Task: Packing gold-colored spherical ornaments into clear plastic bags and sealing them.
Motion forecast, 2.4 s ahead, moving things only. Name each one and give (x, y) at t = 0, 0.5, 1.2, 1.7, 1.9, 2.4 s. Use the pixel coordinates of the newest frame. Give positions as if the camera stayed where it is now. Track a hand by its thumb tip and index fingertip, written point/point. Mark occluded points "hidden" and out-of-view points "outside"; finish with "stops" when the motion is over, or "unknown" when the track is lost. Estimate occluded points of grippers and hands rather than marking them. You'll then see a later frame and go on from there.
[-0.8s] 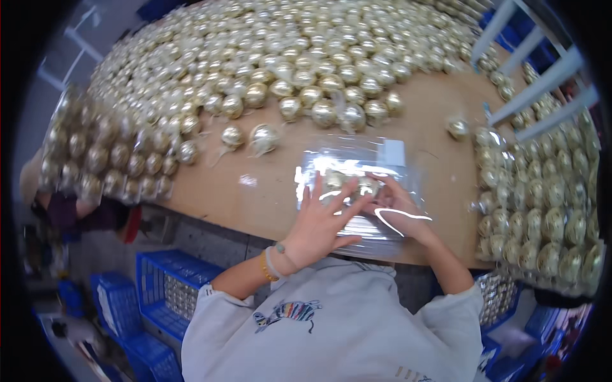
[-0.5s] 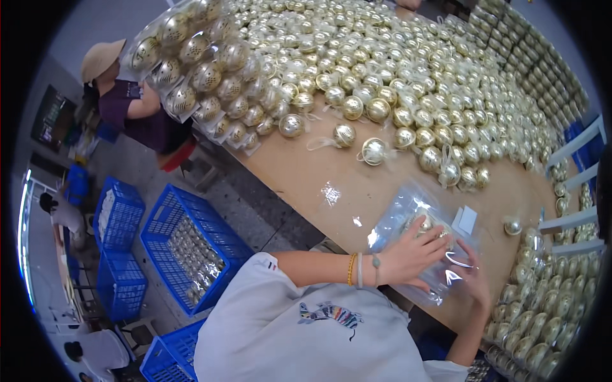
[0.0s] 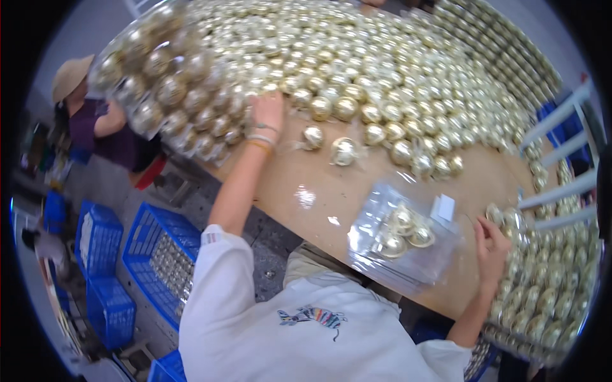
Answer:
clear plastic bag: (404, 239) (399, 234) (389, 234) (385, 232) (389, 231) (390, 233)
gold ball ornament: hidden (473, 250) (407, 259) (383, 260) stops
gold ball ornament: (494, 215) (494, 215) (494, 215) (494, 215) (491, 209) (469, 188)
left hand: (278, 103)/(275, 98) (426, 243)/(433, 209) (388, 268)/(420, 239) (374, 277)/(408, 255) (374, 277)/(412, 257) (374, 276)/(414, 259)
right hand: (479, 228)/(482, 217) (450, 259)/(482, 234) (419, 270)/(415, 248) (439, 246)/(437, 242) (481, 206)/(494, 204) (456, 195)/(469, 184)

